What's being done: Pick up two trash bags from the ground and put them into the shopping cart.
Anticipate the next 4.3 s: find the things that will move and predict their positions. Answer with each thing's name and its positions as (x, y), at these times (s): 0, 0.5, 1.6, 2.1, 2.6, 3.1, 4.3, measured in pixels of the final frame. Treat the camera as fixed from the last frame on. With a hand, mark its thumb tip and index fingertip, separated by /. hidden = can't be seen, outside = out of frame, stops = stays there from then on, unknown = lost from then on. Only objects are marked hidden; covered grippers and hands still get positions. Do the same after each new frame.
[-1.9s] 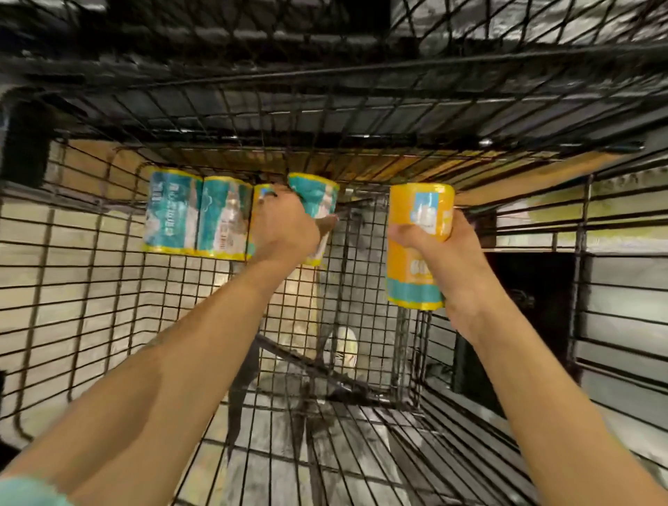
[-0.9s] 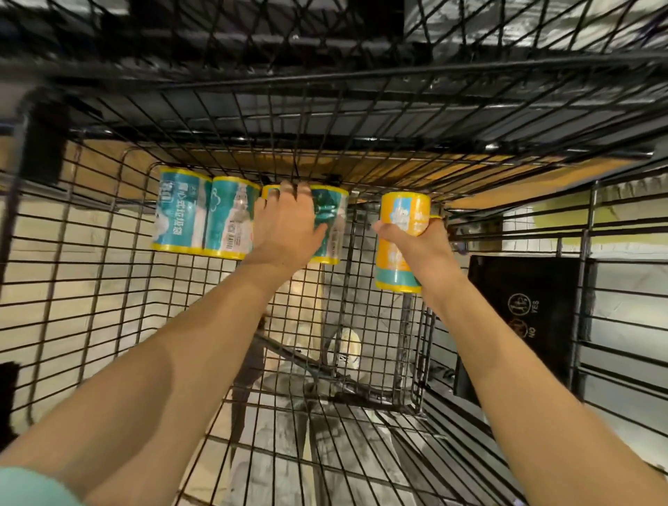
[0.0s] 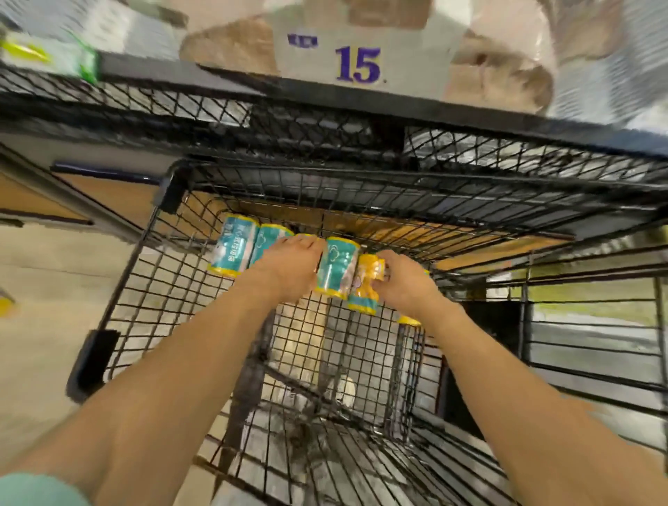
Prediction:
left hand: (312, 267)/(321, 238) outside unknown
right hand: (373, 282)/(378, 257) (143, 272)/(129, 144) unknown

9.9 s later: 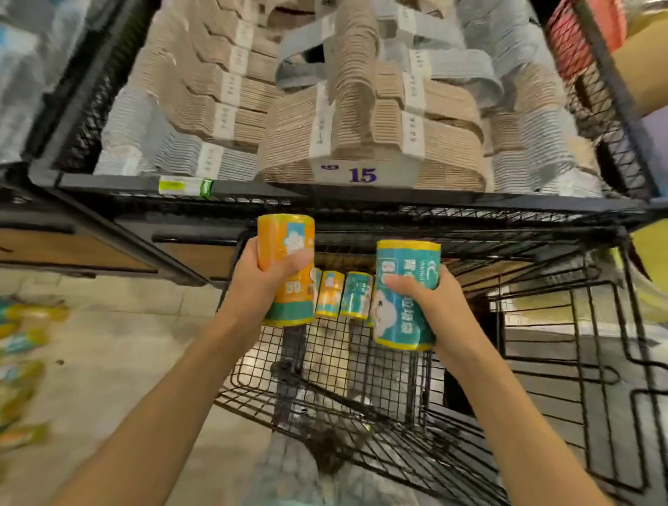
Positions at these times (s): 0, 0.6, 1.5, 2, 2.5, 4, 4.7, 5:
orange trash bag roll: (286, 269) (265, 307) (269, 331) (270, 330) (268, 329) (141, 498) hidden hidden
teal trash bag roll: (406, 294) (339, 310) (310, 340) (316, 341) (309, 341) (195, 499) hidden hidden
left hand: (311, 257)/(290, 240) (282, 297)/(268, 285) (284, 328)/(265, 319) (282, 327)/(251, 316) (259, 330)/(257, 321) outside outside outside
right hand: (382, 284)/(398, 266) (320, 301)/(337, 290) (294, 330)/(314, 322) (298, 332)/(318, 324) (292, 334)/(313, 328) outside outside outside

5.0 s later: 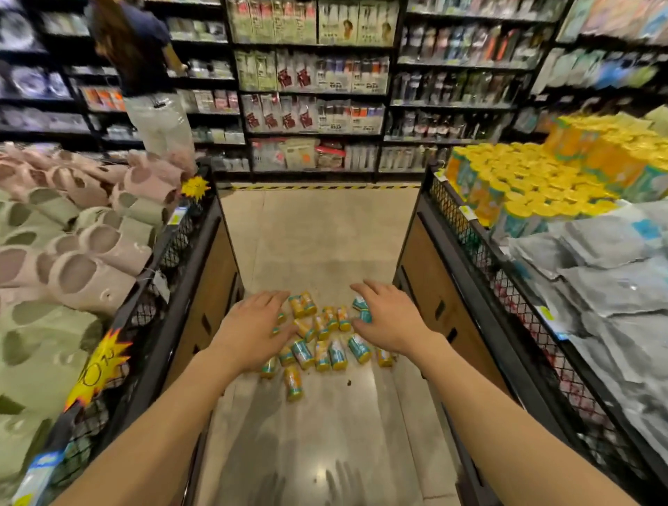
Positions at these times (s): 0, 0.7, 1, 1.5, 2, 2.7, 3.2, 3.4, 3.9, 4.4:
orange trash bag roll: (293, 383) (293, 383) (293, 383) (293, 383) (293, 383) (294, 381) (292, 357) (291, 359) (289, 360) (294, 352)
orange trash bag roll: (323, 355) (323, 355) (323, 355) (323, 355) (323, 355) (323, 355) (322, 356) (323, 355) (321, 355) (321, 335)
left hand: (299, 321)/(288, 284) (303, 282)/(297, 267) (308, 319)/(302, 304) (300, 351)/(295, 338) (300, 359)/(290, 347) (302, 382)/(284, 377) (302, 357)/(285, 348) (301, 360)/(286, 352) (300, 359)/(283, 352) (303, 345)/(291, 342)
right hand: (350, 318)/(353, 283) (329, 283)/(329, 264) (327, 320)/(326, 302) (320, 350)/(320, 333) (316, 350)/(317, 334) (314, 355)/(315, 340) (314, 354)/(322, 345) (317, 352)/(325, 347) (311, 351)/(324, 349) (311, 335)/(320, 328)

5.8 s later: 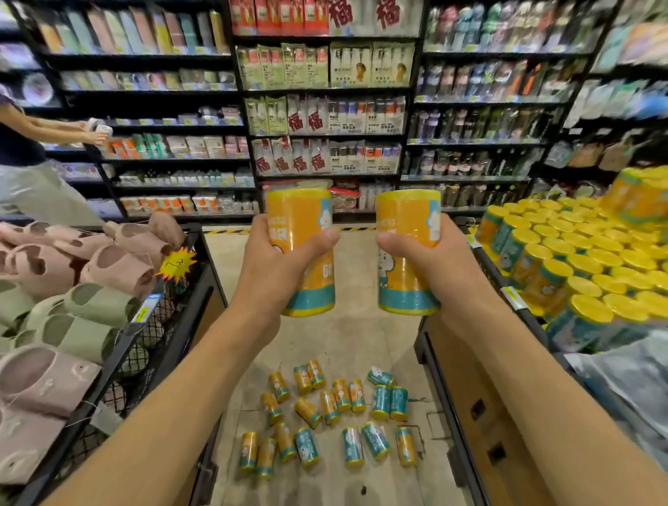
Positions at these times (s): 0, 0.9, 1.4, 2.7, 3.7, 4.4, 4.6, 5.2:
orange trash bag roll: (301, 251) outside hidden hidden hidden hidden hidden hidden

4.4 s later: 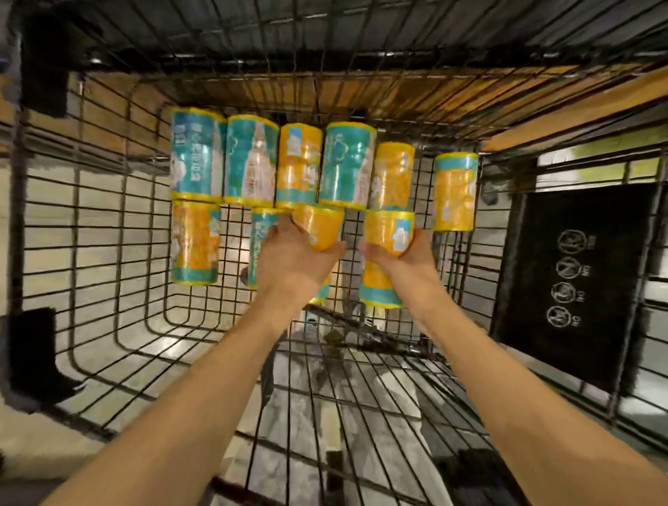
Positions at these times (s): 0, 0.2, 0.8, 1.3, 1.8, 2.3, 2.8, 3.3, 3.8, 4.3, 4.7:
orange trash bag roll: (315, 250) (324, 249) (332, 239) (328, 239) (318, 251) (318, 251) (318, 251) hidden hidden hidden hidden
orange trash bag roll: (385, 259) (383, 261) (396, 268) (406, 268) (363, 266) (345, 280) outside hidden hidden hidden hidden
left hand: (345, 240)/(302, 227) (351, 240)/(302, 222) (346, 246)/(306, 218) (336, 238)/(306, 220) (273, 254)/(296, 222) (251, 261)/(267, 210) unknown
right hand: (359, 245)/(390, 230) (357, 248)/(386, 233) (373, 257)/(398, 243) (382, 252)/(413, 235) (335, 253)/(370, 250) (342, 273)/(359, 234) unknown

